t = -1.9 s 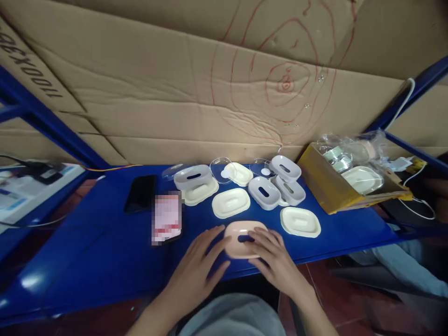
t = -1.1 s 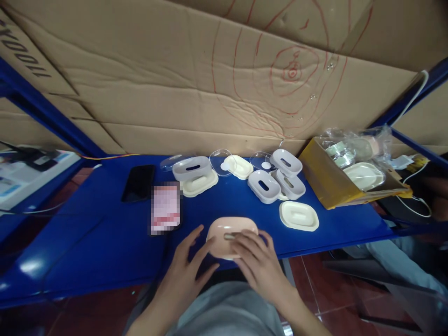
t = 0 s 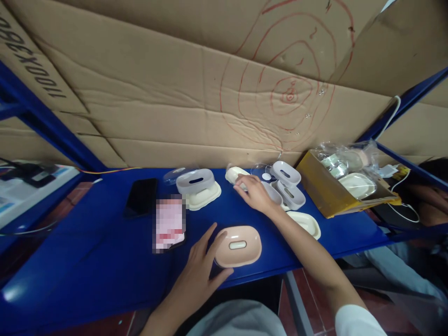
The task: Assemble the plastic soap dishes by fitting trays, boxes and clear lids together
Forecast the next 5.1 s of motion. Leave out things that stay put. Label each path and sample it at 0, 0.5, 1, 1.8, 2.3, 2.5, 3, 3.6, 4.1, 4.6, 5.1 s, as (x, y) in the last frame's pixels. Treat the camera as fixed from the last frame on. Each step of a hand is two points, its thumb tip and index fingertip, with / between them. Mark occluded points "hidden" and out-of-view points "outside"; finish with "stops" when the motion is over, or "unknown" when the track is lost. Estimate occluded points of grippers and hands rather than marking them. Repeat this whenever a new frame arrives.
pink soap box: (238, 245) (238, 246) (236, 247) (235, 250) (234, 249) (235, 248) (234, 248) (236, 249) (236, 248) (221, 215) (217, 213)
clear lid with sticker: (237, 178) (239, 242) (237, 244) (236, 248) (235, 247) (236, 246) (235, 246) (237, 246) (238, 245) (221, 212) (217, 210)
cream oval tray: (306, 225) (306, 225) (306, 225) (306, 225) (306, 225) (306, 225) (306, 225) (306, 225) (306, 225) (300, 223) (247, 235)
left hand: (224, 263)/(226, 233) (226, 265)/(224, 231) (226, 268)/(225, 235) (227, 272)/(226, 235) (228, 271)/(226, 234) (228, 271)/(226, 234) (227, 272)/(230, 242) (227, 268)/(231, 241) (227, 267)/(234, 247) (223, 237)/(225, 215) (241, 267)/(250, 250)
right hand: (235, 186)/(235, 187) (260, 241)/(260, 222) (249, 266)/(238, 248) (251, 265)/(238, 254) (251, 264)/(236, 252) (251, 263)/(237, 251) (247, 270)/(238, 247) (251, 270)/(244, 238) (250, 269)/(244, 236) (282, 232)/(284, 218) (267, 215)/(265, 202)

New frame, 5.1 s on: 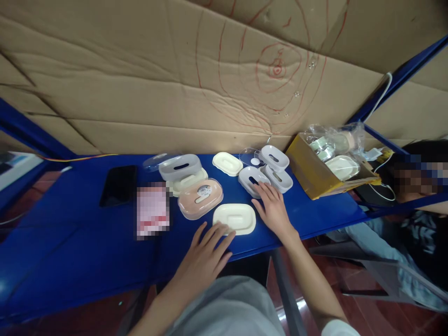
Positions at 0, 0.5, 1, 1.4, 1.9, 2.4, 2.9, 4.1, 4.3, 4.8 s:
cream oval tray: (234, 219) (230, 243) (231, 244) hidden hidden hidden hidden hidden hidden hidden
grey soap box: (253, 181) (231, 228) (231, 229) (230, 230) (230, 231) (230, 231) (229, 231) (235, 225) stops
clear lid with sticker: (155, 161) (155, 161) (155, 161) (155, 161) (155, 161) (159, 165) (202, 144) (236, 222) (235, 222) (234, 225)
left hand: (228, 249)/(237, 234) (216, 251)/(223, 238) (215, 250)/(224, 239) (217, 254)/(223, 241) (214, 249)/(221, 235) (213, 250)/(220, 237) (214, 250)/(220, 238) (225, 245)/(229, 226) (224, 242)/(228, 225) (221, 247)/(224, 229)
right hand: (254, 200)/(252, 187) (253, 246)/(243, 241) (247, 248)/(243, 241) (245, 240)/(240, 231) (210, 172)/(201, 164) (162, 171)/(151, 161) (205, 130)/(202, 131) (245, 242)/(243, 216) (244, 243)/(240, 218) (242, 247)/(236, 225)

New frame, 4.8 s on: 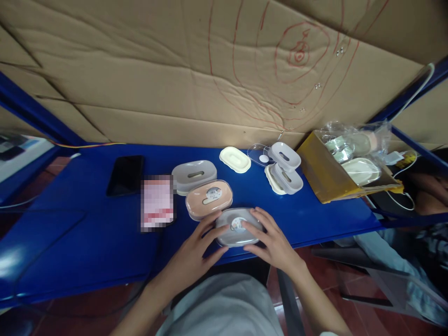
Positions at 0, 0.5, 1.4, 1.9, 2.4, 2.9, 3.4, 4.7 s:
pink soap box: (209, 200) (199, 184) (187, 159) stops
clear lid with sticker: (210, 197) (200, 181) (187, 156) stops
grey soap box: (239, 228) (233, 218) (225, 209) (198, 184) stops
clear lid with sticker: (239, 225) (233, 215) (225, 207) (198, 181) stops
grey soap box: (195, 175) (195, 175) (188, 147) (215, 200) (230, 222) (240, 228) (260, 211) (237, 231)
cream oval tray: hidden hidden (193, 155) (223, 217) (265, 212) (247, 202) (242, 229) hidden
left hand: (224, 246)/(229, 228) (200, 217)/(206, 198) (183, 159)/(179, 151) (199, 228)/(204, 210) (215, 246)/(221, 227) (215, 249)/(230, 234) (228, 240)/(232, 225) (222, 245)/(232, 232)
right hand: (245, 247)/(241, 224) (240, 234)/(236, 209) (235, 232)/(231, 210) (232, 223)/(248, 186) (268, 228)/(277, 204) (256, 255)/(255, 222) (267, 234)/(270, 220) (248, 252)/(243, 241)

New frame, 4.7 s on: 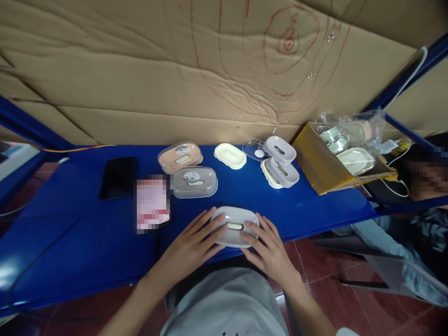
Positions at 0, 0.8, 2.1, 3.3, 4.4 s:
grey soap box: (234, 227) (224, 219) stops
clear lid with sticker: (255, 149) (255, 149) (221, 217) (223, 216) (225, 219)
left hand: (221, 241)/(230, 228) (217, 240)/(221, 228) (217, 236)/(208, 213) (213, 238)/(211, 214) (218, 236)/(212, 216)
right hand: (247, 246)/(241, 236) (271, 188)/(270, 172) (241, 222)/(237, 196) (239, 229)/(230, 216) (234, 238)/(228, 216)

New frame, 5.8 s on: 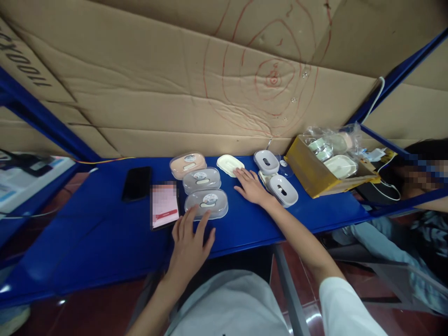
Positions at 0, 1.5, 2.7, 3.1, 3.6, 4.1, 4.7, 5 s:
cream oval tray: (230, 165) (236, 224) hidden hidden hidden hidden hidden hidden
grey soap box: (283, 189) (236, 222) (228, 225) stops
grey soap box: (266, 161) (266, 161) (264, 162) (264, 167) (261, 168) (253, 175) stops
clear lid with sticker: hidden hidden hidden (254, 163) (254, 163) (254, 163) (275, 163) (284, 176)
left hand: (209, 228)/(211, 210) (224, 245)/(227, 237) (224, 246)/(219, 242) (224, 245)/(220, 242) (224, 246)/(220, 241) (224, 244)/(222, 229) stops
right hand: (236, 184)/(234, 173) (250, 246)/(241, 239) (265, 178)/(265, 171) (267, 178)/(269, 175) (270, 176)/(271, 174) (264, 188)/(263, 184) (268, 171)/(265, 172) (300, 183)/(298, 180)

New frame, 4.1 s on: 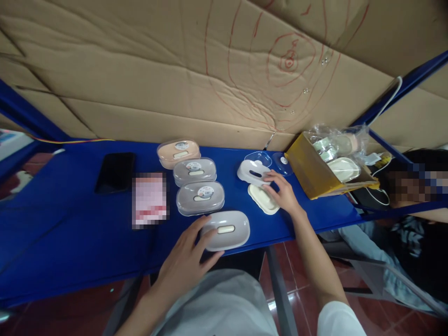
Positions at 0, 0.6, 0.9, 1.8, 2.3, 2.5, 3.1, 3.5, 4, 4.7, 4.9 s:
grey soap box: (226, 230) (226, 229) (227, 229) (225, 230) (226, 230) (225, 229) (240, 225) (239, 225) stops
clear lid with sticker: (258, 159) (278, 161) (290, 177) (224, 224) (225, 228) (225, 227) (242, 224) (242, 222) (240, 223) stops
left hand: (218, 246)/(217, 230) (218, 246)/(217, 230) (219, 247)/(218, 228) (213, 248)/(214, 227) (212, 248)/(212, 225) (214, 246)/(212, 223) (226, 240)/(233, 222) (226, 241)/(233, 223) (223, 243)/(230, 226) stops
right hand: (264, 186)/(263, 182) (269, 168)/(266, 169) (305, 185)/(301, 181) (240, 243)/(237, 223) (235, 248)/(232, 231) (235, 246)/(232, 227) (251, 242)/(249, 224) (252, 242)/(249, 223) (250, 244)/(247, 225) (250, 243)/(245, 228) (250, 243)/(243, 230)

